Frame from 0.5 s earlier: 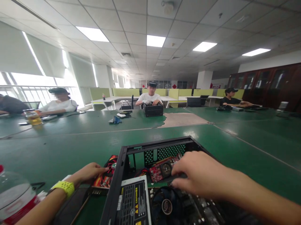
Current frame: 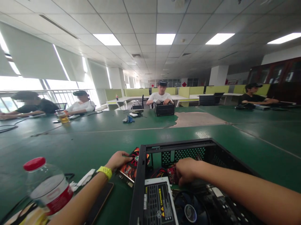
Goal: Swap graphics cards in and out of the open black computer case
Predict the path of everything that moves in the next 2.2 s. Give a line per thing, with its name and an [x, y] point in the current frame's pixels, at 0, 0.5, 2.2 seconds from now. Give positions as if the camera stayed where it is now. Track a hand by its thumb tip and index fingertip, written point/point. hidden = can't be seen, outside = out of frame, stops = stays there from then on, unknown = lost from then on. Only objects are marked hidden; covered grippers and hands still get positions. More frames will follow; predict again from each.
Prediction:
left hand: [133, 158]/[130, 158] [128, 159]/[124, 166] [190, 187]/[188, 184]
right hand: [180, 186]/[181, 180] [184, 188]/[182, 181] [208, 185]/[203, 181]

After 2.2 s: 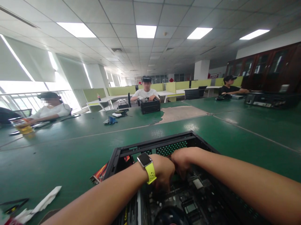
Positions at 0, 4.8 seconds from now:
flame-patterned graphics card with red fan: [103, 173] [166, 186]
left hand: [168, 189]/[165, 186] [161, 224]/[157, 208]

